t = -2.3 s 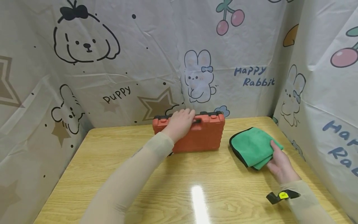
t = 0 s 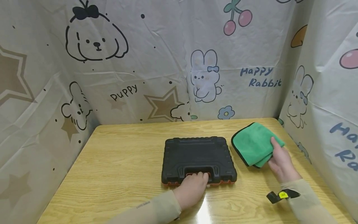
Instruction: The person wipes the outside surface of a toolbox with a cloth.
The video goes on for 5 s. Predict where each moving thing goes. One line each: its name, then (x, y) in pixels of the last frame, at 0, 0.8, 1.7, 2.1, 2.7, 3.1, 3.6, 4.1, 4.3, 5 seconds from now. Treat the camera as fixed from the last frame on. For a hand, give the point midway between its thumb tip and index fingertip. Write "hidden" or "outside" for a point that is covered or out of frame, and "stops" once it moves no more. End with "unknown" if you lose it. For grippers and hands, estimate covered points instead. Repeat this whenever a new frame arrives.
green cloth with black trim: (256, 144) (256, 143) (253, 138) (244, 130) (217, 128) (195, 133) (186, 137) (183, 139) (183, 140) (183, 146)
left hand: (200, 180) (192, 163) (161, 142) stops
right hand: (265, 134) (266, 133) (261, 127) (246, 120) (209, 120) (184, 132) (170, 143) (166, 145) (165, 145) (167, 154)

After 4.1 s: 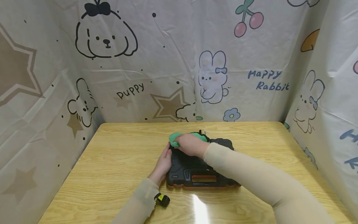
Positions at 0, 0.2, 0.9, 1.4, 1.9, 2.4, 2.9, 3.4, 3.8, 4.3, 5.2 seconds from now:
green cloth with black trim: (189, 140) (189, 141) (189, 147) (190, 157) (191, 167) (191, 169) (193, 159) (193, 148) (193, 142) (194, 140) (198, 139)
right hand: (171, 145) (171, 145) (172, 154) (175, 168) (177, 179) (178, 180) (179, 168) (180, 156) (180, 149) (180, 143) (180, 142)

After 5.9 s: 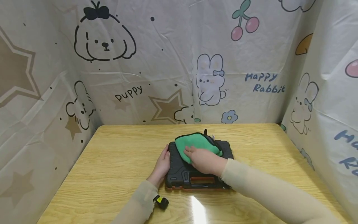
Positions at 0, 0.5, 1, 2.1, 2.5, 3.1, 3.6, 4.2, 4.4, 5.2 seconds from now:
green cloth with black trim: (197, 147) (199, 160) (198, 166) (201, 144) (202, 141) (203, 142) (203, 152) (206, 164) (206, 166) (206, 155)
right hand: (183, 156) (185, 172) (186, 178) (189, 149) (188, 144) (188, 143) (190, 158) (192, 172) (194, 174) (195, 161)

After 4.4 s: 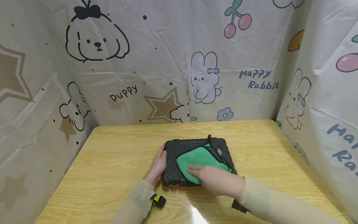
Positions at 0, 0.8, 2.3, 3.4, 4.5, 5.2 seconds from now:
green cloth with black trim: (202, 164) (202, 153) (207, 139) (208, 142) (217, 165) (215, 152)
right hand: (190, 172) (191, 160) (193, 139) (194, 146) (204, 174) (204, 159)

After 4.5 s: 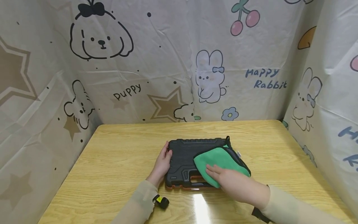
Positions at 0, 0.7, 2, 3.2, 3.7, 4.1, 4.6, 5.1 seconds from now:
green cloth with black trim: (221, 166) (219, 153) (218, 141) (225, 161) (228, 170) (225, 162) (222, 148) (222, 139)
right hand: (208, 175) (208, 159) (205, 145) (214, 169) (216, 179) (215, 169) (211, 153) (212, 141)

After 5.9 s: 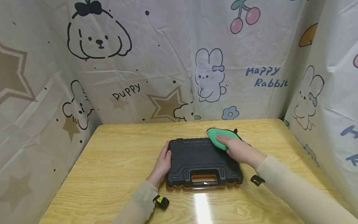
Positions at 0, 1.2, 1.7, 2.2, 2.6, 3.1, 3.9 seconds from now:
green cloth with black trim: (225, 139) (238, 168) (241, 174) (247, 172) (261, 162) (270, 147) (256, 147)
right hand: (216, 142) (228, 176) (231, 182) (241, 165) (254, 146) (266, 131) (246, 145)

